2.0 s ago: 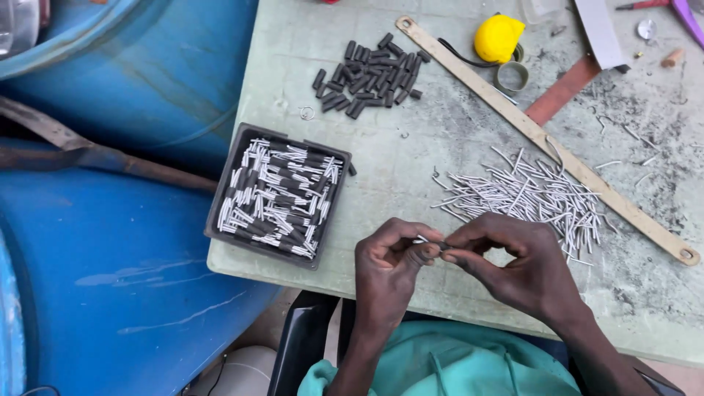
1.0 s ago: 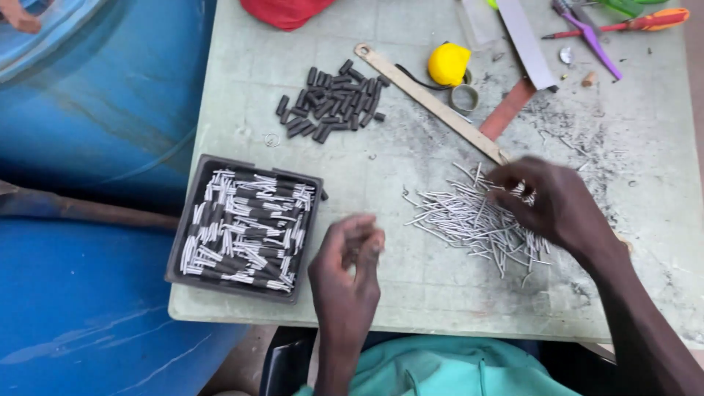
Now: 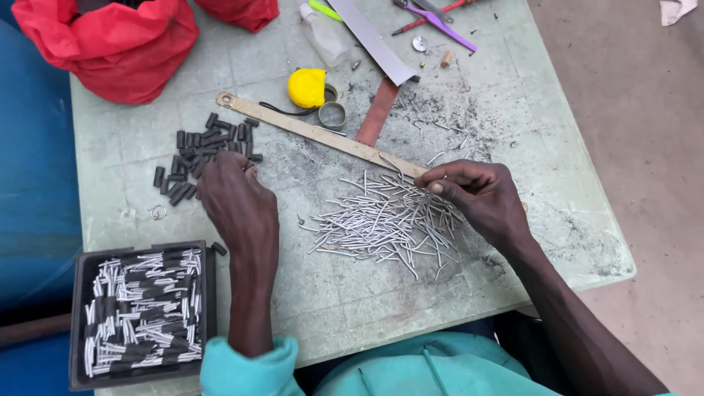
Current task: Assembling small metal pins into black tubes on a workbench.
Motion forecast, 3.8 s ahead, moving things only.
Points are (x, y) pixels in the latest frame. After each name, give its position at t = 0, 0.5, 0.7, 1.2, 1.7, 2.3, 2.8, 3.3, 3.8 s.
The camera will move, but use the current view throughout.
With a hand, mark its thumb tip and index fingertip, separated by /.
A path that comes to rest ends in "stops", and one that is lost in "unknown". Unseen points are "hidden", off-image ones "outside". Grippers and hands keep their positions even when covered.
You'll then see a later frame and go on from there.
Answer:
short black tube: hidden (364, 246) (360, 250) (367, 260) (360, 267) (327, 262) (336, 263) (329, 268) (349, 273)
left hand: (249, 172)/(246, 168) (366, 251)/(359, 241) (360, 256)/(353, 243) (370, 267)/(359, 257) (356, 269)/(354, 260) (320, 269)/(320, 257) (328, 268)/(333, 258) (323, 268)/(325, 261) (350, 275)/(355, 258)
right hand: (428, 184)/(421, 173) (417, 215)/(425, 206) (396, 243)/(406, 233) (379, 264)/(387, 253) (376, 271)/(370, 262) (388, 243)/(390, 240) (382, 264)/(383, 267) (389, 264)/(393, 270) (370, 267)/(372, 270)

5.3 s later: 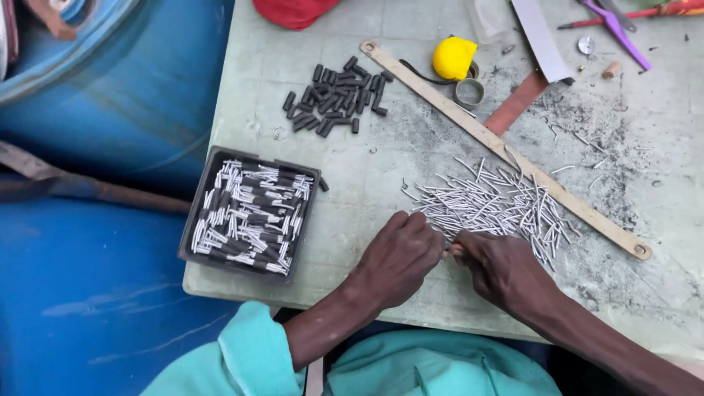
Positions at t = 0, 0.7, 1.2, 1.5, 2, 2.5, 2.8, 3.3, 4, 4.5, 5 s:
short black tube: hidden hidden (398, 238) (398, 238) (411, 238) (411, 239) (411, 242) (412, 242) (423, 254) (425, 249) (425, 248)
slightly curved metal pin: hidden hidden (407, 229) (406, 240) (417, 245) (422, 239) (419, 243) (421, 244) (429, 257) (431, 252) (420, 241)
thin metal pin: hidden hidden hidden hidden (446, 249) (441, 249) (438, 247) (431, 245) (440, 258) (441, 253) (427, 240)
left hand: (424, 248)/(423, 254) (411, 257)/(409, 258) (401, 246)/(385, 256) (396, 250)/(382, 230) (403, 238)/(410, 235) (409, 243)/(411, 237) (409, 247)/(411, 242) (408, 239)/(414, 235) (416, 249)/(426, 247) (422, 248)/(424, 239) (420, 252)/(421, 245)
right hand: (467, 257)/(467, 263) (451, 262)/(446, 251) (462, 197)/(456, 187) (476, 194)/(475, 194) (467, 263)/(467, 260) (459, 260)/(456, 256) (458, 253)/(452, 248) (443, 252)/(441, 252) (443, 274)/(447, 263) (454, 246)/(438, 254) (439, 258)/(429, 232)

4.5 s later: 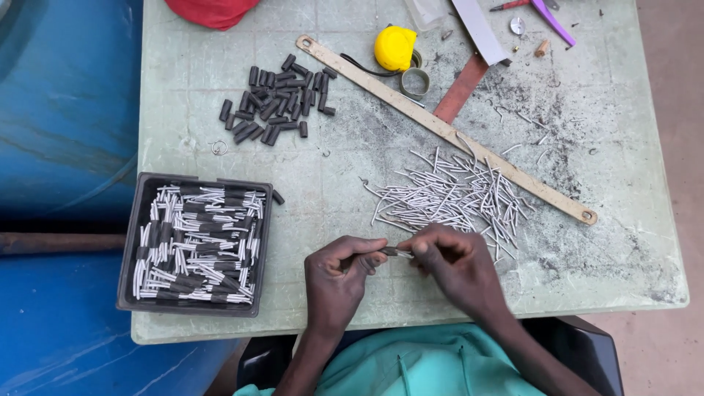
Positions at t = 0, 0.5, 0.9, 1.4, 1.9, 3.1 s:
short black tube: (388, 251) (388, 251) (365, 237) (367, 238) (372, 242) (395, 250)
slightly curved metal pin: (395, 253) (382, 242) (372, 234) hidden hidden hidden
thin metal pin: (405, 253) (389, 242) (377, 233) hidden hidden hidden
thin metal pin: hidden hidden hidden (391, 224) (389, 239) (427, 257)
left hand: (384, 251)/(385, 241) (384, 254)/(383, 247) (361, 242)/(360, 232) (365, 245)/(361, 234) (367, 245)/(368, 238) (387, 252)/(389, 243)
right hand: (416, 244)/(402, 253) (403, 262)/(389, 234) (403, 206)/(395, 197) (411, 218)/(400, 218) (404, 236)/(399, 239) (421, 245)/(441, 241)

